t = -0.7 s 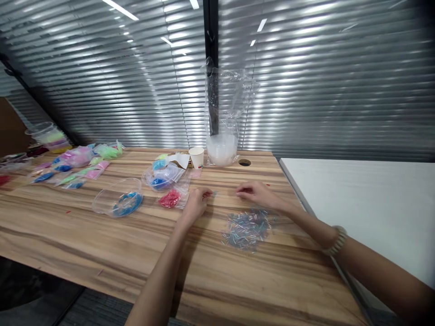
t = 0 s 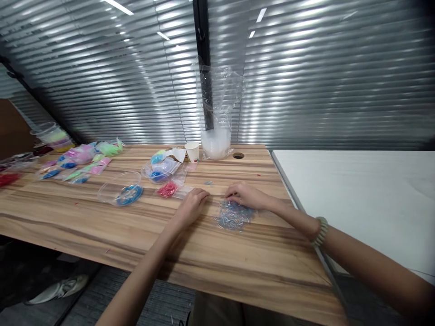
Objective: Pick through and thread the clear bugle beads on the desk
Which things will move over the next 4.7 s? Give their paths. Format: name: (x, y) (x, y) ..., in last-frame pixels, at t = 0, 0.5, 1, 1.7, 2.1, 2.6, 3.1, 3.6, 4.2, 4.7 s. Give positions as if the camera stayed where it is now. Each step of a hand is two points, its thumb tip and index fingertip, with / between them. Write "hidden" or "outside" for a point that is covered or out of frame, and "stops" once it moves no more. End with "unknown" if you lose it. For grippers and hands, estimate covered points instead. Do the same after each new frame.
left hand: (205, 198)/(211, 198) (206, 204)/(209, 203) (204, 203)/(209, 202) (203, 199)/(207, 200) (202, 201)/(207, 200) (202, 201)/(207, 201) (203, 201)/(207, 201) (202, 200)/(207, 200) (209, 209)/(212, 190) (216, 205)/(216, 188)
right hand: (228, 199)/(224, 203) (224, 203)/(219, 202) (221, 205)/(219, 204) (220, 184)/(217, 182) (222, 205)/(224, 208) (220, 206)/(220, 206) (214, 191)/(216, 193) (217, 193)/(215, 192) (221, 192)/(221, 195) (224, 196)/(224, 199)

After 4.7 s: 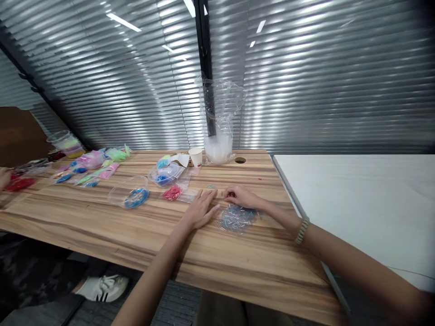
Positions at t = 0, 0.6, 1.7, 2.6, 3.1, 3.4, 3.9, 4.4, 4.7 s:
left hand: (219, 208)/(219, 191) (192, 190)/(195, 183) (207, 202)/(208, 205) (207, 202)/(207, 207) (209, 213)/(215, 206) (216, 260)/(220, 230) (227, 257)/(225, 223) (218, 234)/(219, 208) (217, 241)/(221, 215)
right hand: (227, 199)/(227, 202) (203, 206)/(202, 209) (233, 189)/(233, 193) (222, 211)/(219, 212) (229, 220)/(222, 214) (238, 251)/(226, 230) (233, 246)/(222, 224) (236, 243)/(227, 225) (228, 237)/(222, 220)

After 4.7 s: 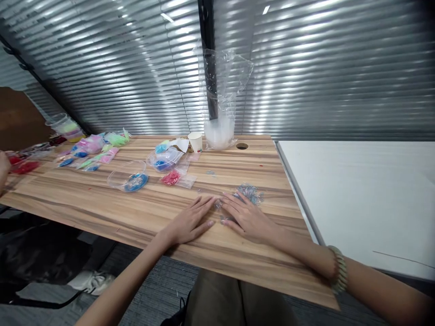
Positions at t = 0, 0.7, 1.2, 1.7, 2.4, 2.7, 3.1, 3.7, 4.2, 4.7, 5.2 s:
left hand: (212, 224)/(218, 200) (215, 213)/(219, 192) (218, 218)/(225, 200) (209, 216)/(213, 194) (211, 222)/(218, 204) (209, 222)/(217, 205) (209, 223)/(217, 208) (214, 214)/(221, 199) (214, 220)/(224, 204) (212, 218)/(220, 205) (211, 218)/(218, 205)
right hand: (223, 221)/(218, 205) (230, 215)/(224, 206) (230, 213)/(227, 210) (231, 212)/(228, 210) (227, 216)/(221, 209) (227, 217)/(221, 208) (227, 216)/(221, 207) (226, 215)/(220, 201) (226, 216)/(219, 203) stops

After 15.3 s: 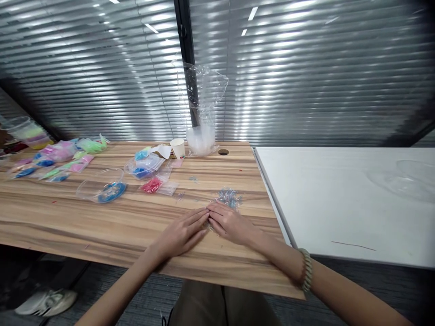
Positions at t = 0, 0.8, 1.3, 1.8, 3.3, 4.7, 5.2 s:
pile of clear bluish bugle beads: (228, 200) (225, 202) (222, 202) (222, 203) (214, 210) stops
left hand: (204, 233)/(212, 217) (199, 226)/(206, 213) (196, 221)/(201, 210) (200, 227)/(210, 218) (190, 233)/(188, 206) (193, 233)/(194, 207) (186, 233)/(186, 208)
right hand: (210, 221)/(205, 215) (212, 221)/(206, 218) (212, 222)/(204, 218) (215, 217)/(207, 212) (202, 208)/(190, 199) (207, 187)/(199, 177) (204, 222)/(190, 215)

